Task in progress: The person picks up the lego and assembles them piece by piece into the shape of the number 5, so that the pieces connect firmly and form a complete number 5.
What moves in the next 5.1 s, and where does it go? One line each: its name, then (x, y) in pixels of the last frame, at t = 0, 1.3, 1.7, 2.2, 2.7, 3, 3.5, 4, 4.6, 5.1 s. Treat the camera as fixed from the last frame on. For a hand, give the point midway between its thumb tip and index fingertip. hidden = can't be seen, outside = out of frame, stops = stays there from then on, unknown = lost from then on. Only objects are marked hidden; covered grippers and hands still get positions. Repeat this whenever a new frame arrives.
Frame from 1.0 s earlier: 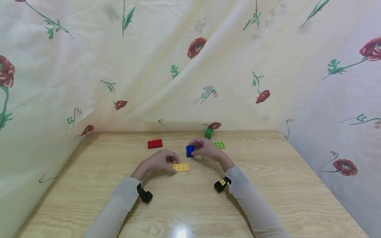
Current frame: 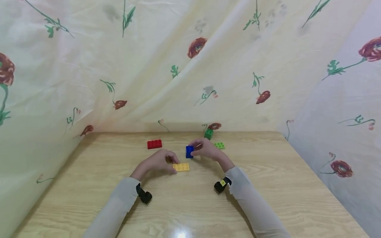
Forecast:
blue square lego brick: (189, 152) (187, 158) (186, 159) (186, 161) stops
right hand: (196, 150) (193, 156) (193, 157) (192, 159) (192, 159) (192, 160) (193, 161) stops

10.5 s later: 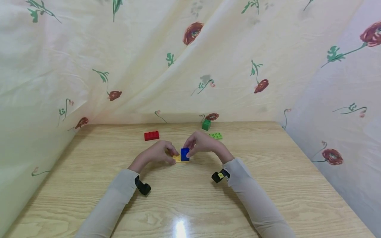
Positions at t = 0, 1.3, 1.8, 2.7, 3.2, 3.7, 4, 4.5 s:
right hand: (191, 154) (191, 154) (191, 155) (196, 146) (217, 130) (226, 132) (226, 135) (225, 138)

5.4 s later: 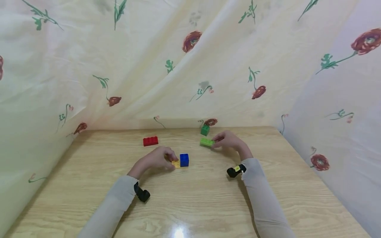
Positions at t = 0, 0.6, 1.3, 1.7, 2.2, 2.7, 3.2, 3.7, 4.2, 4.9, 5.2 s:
lime green flat lego plate: (207, 142) (192, 141) (179, 152) (177, 154) (177, 157) stops
right hand: (218, 144) (204, 143) (191, 153) (190, 155) (190, 157) stops

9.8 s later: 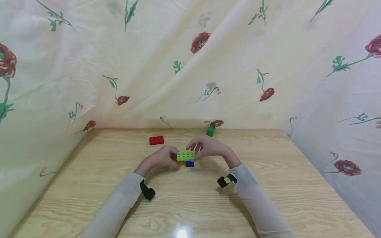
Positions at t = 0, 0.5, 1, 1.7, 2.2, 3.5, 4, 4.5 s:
dark green square lego brick: (211, 131) (211, 131) (211, 131) (211, 130) (211, 131) (185, 139) (181, 148) (181, 151)
right hand: (196, 155) (208, 129) (218, 125) (219, 131) (219, 132) (194, 140) (189, 149) (189, 152)

